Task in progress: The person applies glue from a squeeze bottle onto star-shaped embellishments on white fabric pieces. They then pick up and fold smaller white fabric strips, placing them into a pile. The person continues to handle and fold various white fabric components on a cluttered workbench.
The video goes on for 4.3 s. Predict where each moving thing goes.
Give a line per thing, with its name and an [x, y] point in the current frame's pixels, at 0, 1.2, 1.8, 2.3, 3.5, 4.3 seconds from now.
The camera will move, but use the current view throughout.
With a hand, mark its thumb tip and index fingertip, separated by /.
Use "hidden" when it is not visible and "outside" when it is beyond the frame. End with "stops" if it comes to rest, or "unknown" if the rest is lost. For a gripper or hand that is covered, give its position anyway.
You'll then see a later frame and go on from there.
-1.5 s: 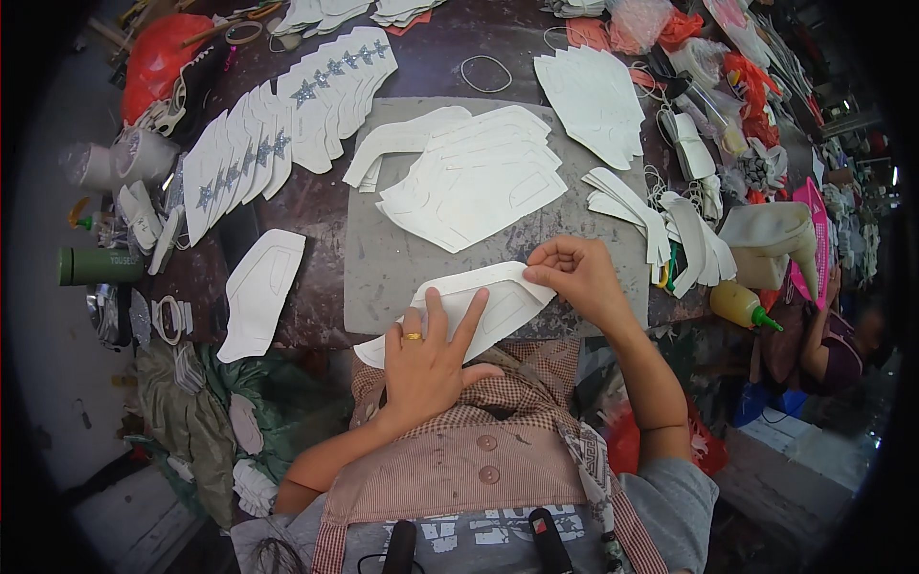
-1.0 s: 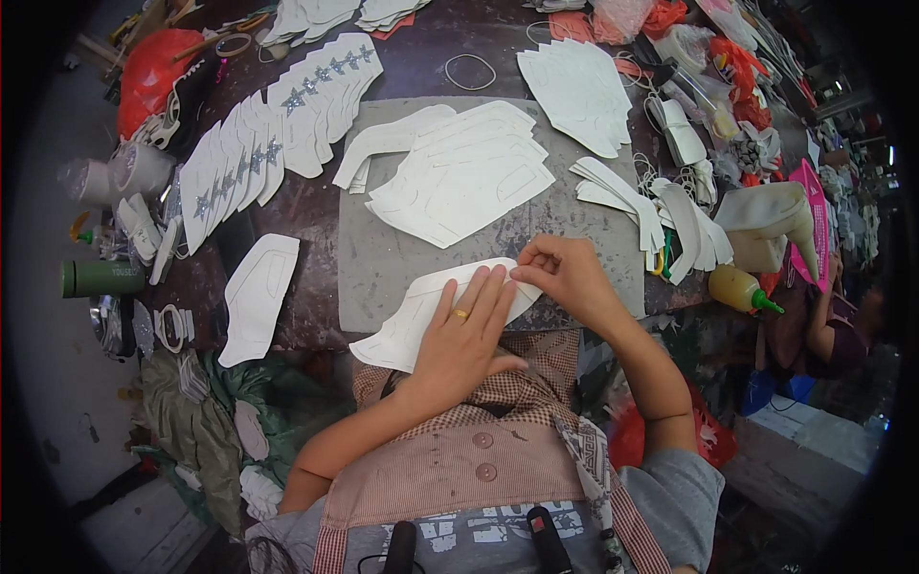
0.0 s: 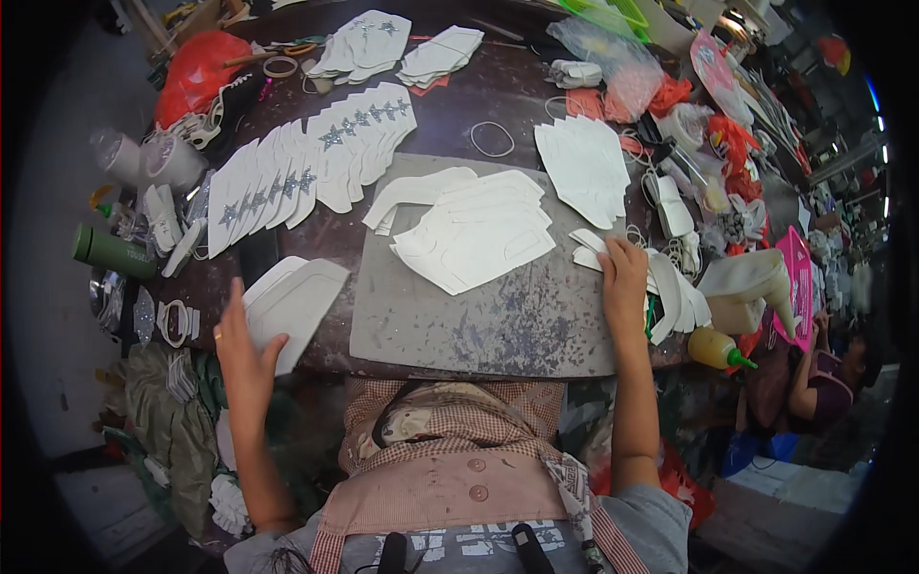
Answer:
white fabric shoe panel: [471, 245] [457, 348] [447, 350] [450, 347] [469, 345] [295, 312]
curved white fabric strip: [600, 245] [485, 318] [489, 323] [496, 322] [484, 320] [311, 269]
left hand: [271, 335]/[243, 281] [465, 397]/[449, 353] [471, 401]/[447, 358] [477, 401]/[448, 354] [449, 358]/[430, 306] [478, 239]/[475, 203]
right hand: [605, 256]/[611, 238] [467, 312]/[473, 311] [464, 316]/[472, 315] [507, 321]/[516, 321] [530, 355]/[542, 347] [615, 289]/[616, 280]

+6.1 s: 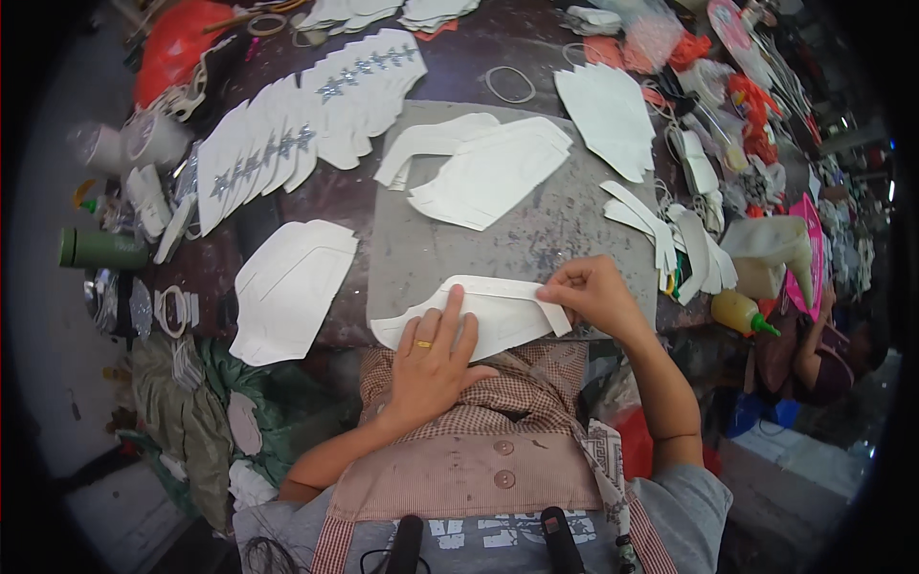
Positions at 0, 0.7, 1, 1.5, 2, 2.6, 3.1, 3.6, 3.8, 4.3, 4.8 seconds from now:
white fabric shoe panel: [477, 320] [459, 319] [455, 318] [361, 296] [300, 291] stops
white fabric shoe panel: [488, 178] [488, 178] [488, 178] [488, 178] [505, 170] [476, 327] [477, 317] stops
curved white fabric strip: [514, 288] [500, 286] [495, 284] [394, 234] [328, 232] stops
curved white fabric strip: hidden hidden hidden hidden [610, 262] [607, 271] [504, 276] [506, 284] [507, 282] stops
left hand: [493, 375]/[468, 320] [526, 378]/[532, 307] [529, 366]/[536, 297] [320, 318]/[275, 263] [491, 187]/[473, 145] [459, 310]/[467, 281] [486, 361]/[482, 318] [492, 367]/[486, 318] stops
right hand: [540, 291]/[548, 296] [557, 307]/[562, 305] [557, 319]/[566, 310] [638, 221]/[643, 208] [615, 260]/[610, 249] [607, 264]/[604, 260] [501, 270]/[504, 272] [499, 278]/[504, 279] [500, 277]/[504, 278] [499, 276]/[503, 278] [546, 282]/[556, 290]

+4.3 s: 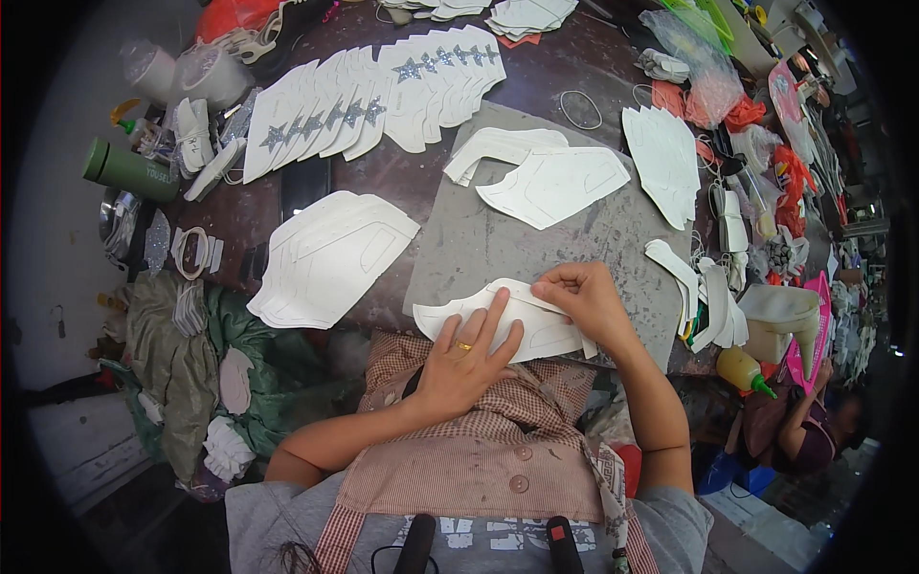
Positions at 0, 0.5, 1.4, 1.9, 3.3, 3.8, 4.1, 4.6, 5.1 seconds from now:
white fabric shoe panel: [508, 321] [503, 323] [490, 322] [511, 320] [338, 269] stops
white fabric shoe panel: [556, 185] [556, 185] [556, 185] [556, 185] [508, 327] [506, 322] [508, 323] [507, 322] [499, 323]
curved white fabric strip: [543, 297] [543, 296] [531, 295] [538, 295] [379, 214] stops
curved white fabric strip: hidden hidden hidden hidden [592, 290] [539, 296] stops
left hand: [508, 377]/[517, 327] [508, 382]/[512, 322] [543, 390]/[574, 325] [491, 324]/[493, 260] [487, 346]/[497, 311] [511, 379]/[518, 330] [514, 382]/[519, 333] [512, 381]/[520, 331] [514, 383]/[518, 315]
right hand: [537, 289]/[539, 292] [578, 304]/[585, 313] [582, 338]/[590, 332] [604, 305]/[607, 295] [593, 286]/[588, 276] [526, 285]/[528, 286] [527, 286]/[529, 288] [539, 284]/[541, 286] [570, 299]/[580, 312]

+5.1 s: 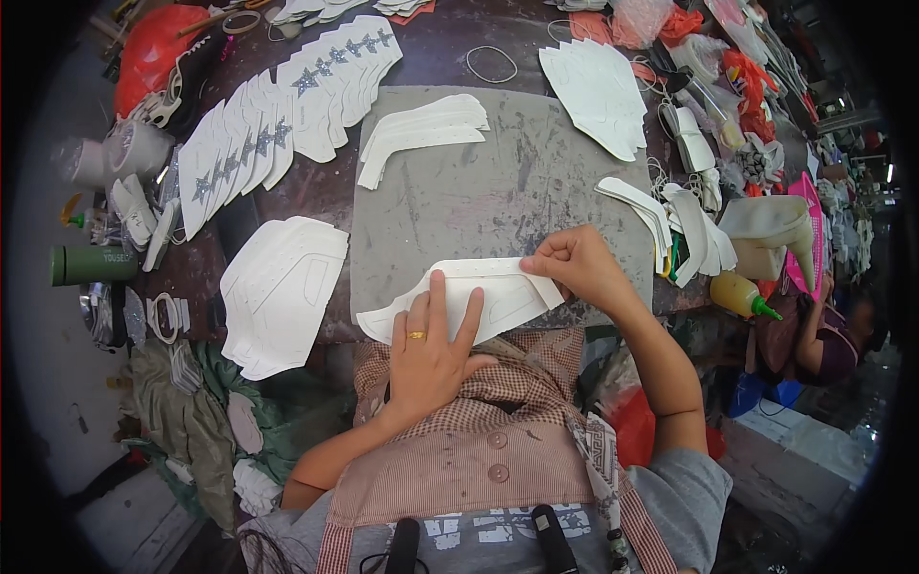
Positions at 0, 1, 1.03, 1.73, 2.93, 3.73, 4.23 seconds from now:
white fabric shoe panel: [459, 306] [445, 305] [445, 305] [291, 286] [277, 295] stops
curved white fabric strip: [498, 267] [484, 264] [484, 264] [312, 227] [303, 229] stops
left hand: [489, 364]/[471, 294] [512, 351]/[540, 284] [513, 350]/[540, 283] [271, 323]/[225, 286] [447, 287]/[441, 260] stops
right hand: [523, 264]/[539, 275] [552, 296]/[562, 293] [554, 297]/[563, 292] [563, 232]/[563, 233] [424, 152]/[416, 134] stops

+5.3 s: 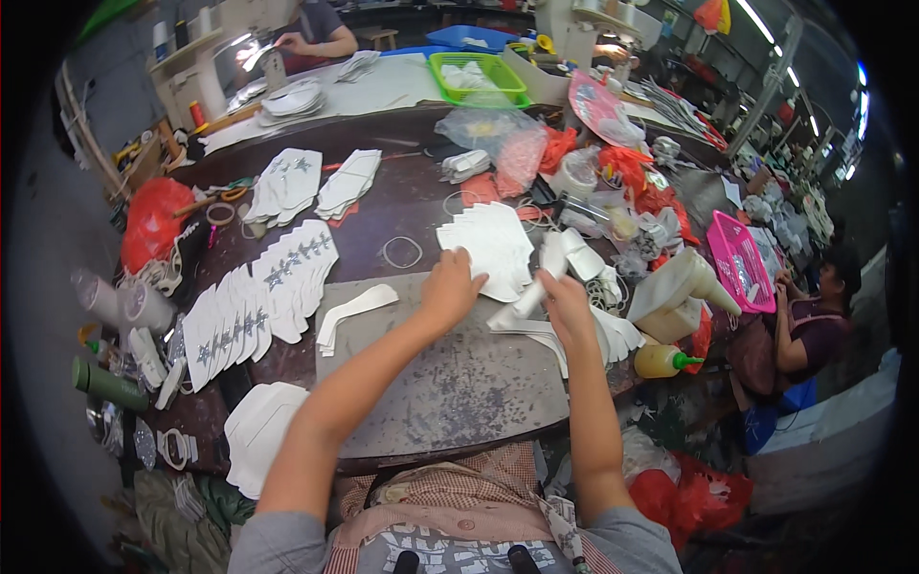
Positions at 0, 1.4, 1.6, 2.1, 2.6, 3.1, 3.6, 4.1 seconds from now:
white fabric shoe panel: hidden [395, 311] [393, 310] [379, 304] [390, 380] [394, 423] [377, 416] [368, 417]
stack of white fabric panels: [488, 250] [423, 322] stops
bunch of curved white strips: [537, 287] [509, 388] [504, 389] [501, 388] [503, 386] [498, 385] stops
curved white fabric strip: hidden hidden hidden hidden hidden hidden [527, 401] [399, 448]
left hand: [482, 279]/[461, 269] [367, 323]/[366, 300] [362, 320]/[362, 304] [362, 298]/[362, 290] [360, 348]/[378, 347] [364, 411]/[376, 394] [367, 458]/[367, 439] [380, 475]/[352, 444]
right hand: [542, 272]/[533, 273] [535, 392]/[532, 372] [535, 393]/[530, 374] [533, 392]/[529, 379] [535, 394]/[533, 381] [532, 398]/[523, 380] [542, 395]/[535, 388] [395, 444]/[402, 442]

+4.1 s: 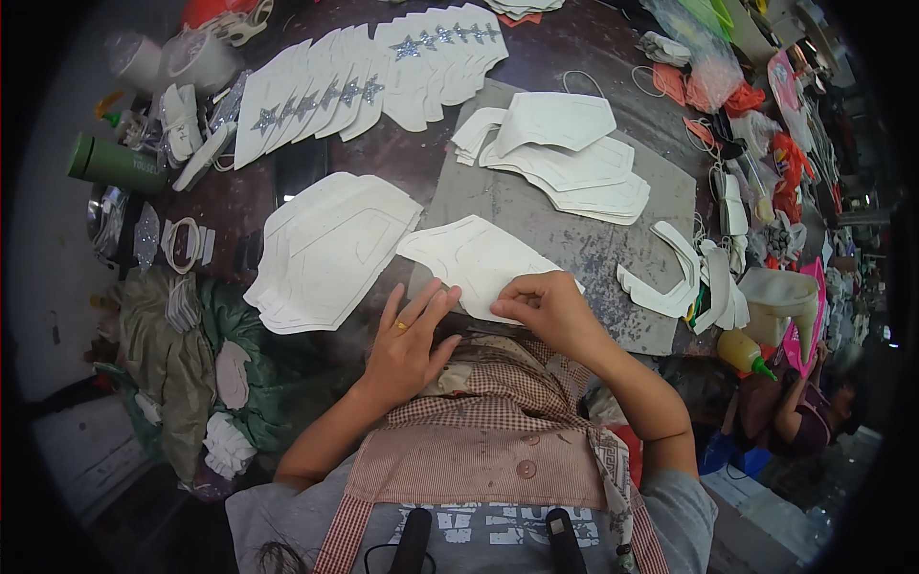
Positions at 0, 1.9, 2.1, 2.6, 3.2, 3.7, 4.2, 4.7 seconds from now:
white fabric shoe panel: [484, 265] [483, 276] [485, 275] [485, 277] [504, 286] [335, 256] stops
white fabric shoe panel: [553, 122] [553, 122] [553, 122] [553, 122] [553, 122] [553, 122] [604, 159] [494, 262]
curved white fabric strip: [497, 316] [509, 320] [512, 320] [519, 318] [539, 322] hidden hidden hidden
curved white fabric strip: hidden hidden hidden hidden [631, 284] [651, 294] [588, 308] [512, 318]
left hand: [453, 340]/[446, 294] [462, 346]/[488, 313] [475, 348]/[497, 312] [527, 370]/[551, 323] [506, 289]/[543, 263] [450, 179]/[456, 136] [570, 155]/[568, 125] [453, 306]/[469, 280]
right hand: [496, 309]/[502, 308] [549, 325]/[556, 317] [548, 324]/[554, 312] [578, 299]/[589, 278] [635, 303]/[639, 288] [657, 309]/[662, 304] [588, 305]/[588, 291] [512, 312]/[513, 309]

